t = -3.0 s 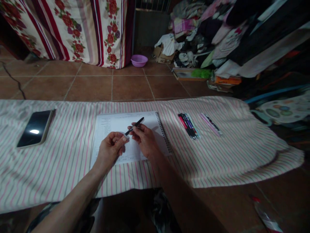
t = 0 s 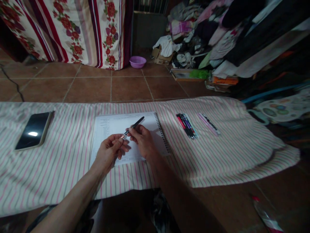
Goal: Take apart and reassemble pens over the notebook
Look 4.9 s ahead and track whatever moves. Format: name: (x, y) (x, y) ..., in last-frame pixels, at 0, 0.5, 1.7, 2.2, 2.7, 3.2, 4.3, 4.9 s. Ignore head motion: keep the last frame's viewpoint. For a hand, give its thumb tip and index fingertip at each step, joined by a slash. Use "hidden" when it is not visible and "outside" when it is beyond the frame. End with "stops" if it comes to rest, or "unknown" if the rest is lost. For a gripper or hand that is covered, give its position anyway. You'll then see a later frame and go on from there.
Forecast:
left hand: (126, 139)/(125, 138) (127, 139)/(128, 139) (126, 139)/(123, 137) (127, 139)/(124, 138) (128, 139)/(128, 141) (128, 138)/(130, 142) (127, 139)/(128, 142) (127, 139)/(127, 142)

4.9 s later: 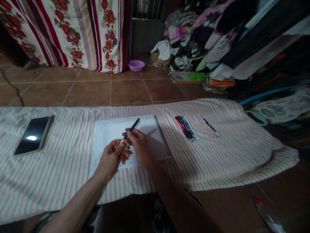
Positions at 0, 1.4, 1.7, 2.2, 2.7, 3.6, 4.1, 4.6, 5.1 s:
black pen barrel: (132, 129) (136, 126) (143, 124) (164, 121) (135, 132) (135, 132) (133, 132) (131, 133) (149, 125)
thin pen ink refill: hidden hidden (132, 136) (128, 130) (132, 128) (132, 129) (128, 130) (128, 130) (127, 133)
right hand: (128, 132)/(126, 130) (132, 128)/(130, 130) (140, 125)/(138, 125) (154, 121)/(153, 124) (125, 134)/(126, 141) (125, 134)/(127, 144) (123, 136)/(126, 144) (121, 136)/(125, 147) (147, 123)/(143, 123)

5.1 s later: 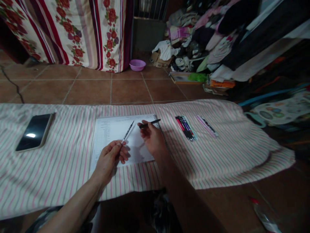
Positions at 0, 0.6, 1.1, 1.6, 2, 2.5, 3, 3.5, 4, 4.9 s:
black pen barrel: (150, 124) (150, 122) (148, 122) (146, 123) (143, 123) (143, 123) (142, 124) (140, 125) (134, 129) (136, 129)
thin pen ink refill: (128, 131) (134, 135) (134, 136) (133, 136) (131, 138) (130, 138) (130, 138) (129, 138) (126, 139) (126, 140)
left hand: (124, 143)/(126, 145) (127, 146)/(128, 150) (128, 147)/(129, 151) (126, 145)/(127, 150) (125, 144)/(127, 150) (125, 144)/(127, 149) (126, 144)/(127, 149) (127, 144)/(127, 148) (126, 143)/(126, 147) (127, 144)/(126, 145)
right hand: (148, 122)/(144, 122) (148, 120)/(147, 120) (145, 122)/(144, 121) (144, 123)/(142, 121) (141, 125)/(139, 123) (140, 125)/(138, 123) (138, 126)/(136, 124) (136, 128)/(134, 125) (127, 132)/(131, 135) (130, 129)/(131, 133)

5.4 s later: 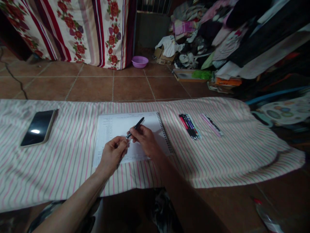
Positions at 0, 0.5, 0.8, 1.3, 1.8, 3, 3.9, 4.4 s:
black pen barrel: (137, 127) (135, 126) (136, 126) (161, 119) (133, 126) (153, 124) (147, 122) (145, 122)
thin pen ink refill: (128, 137) (127, 136) (127, 136) (133, 130) (130, 121) (149, 119) (141, 121) (140, 121)
left hand: (129, 139)/(129, 143) (127, 138)/(129, 141) (128, 138)/(128, 143) (126, 139)/(128, 144) (126, 133)/(129, 136) (138, 143)/(138, 148) (130, 143)/(128, 136) (121, 139)/(123, 136)
right hand: (130, 129)/(131, 131) (128, 134)/(127, 130) (128, 132)/(129, 134) (155, 120)/(153, 119) (128, 127)/(128, 132) (143, 118)/(142, 124) (138, 122)/(137, 123) (135, 123)/(133, 124)

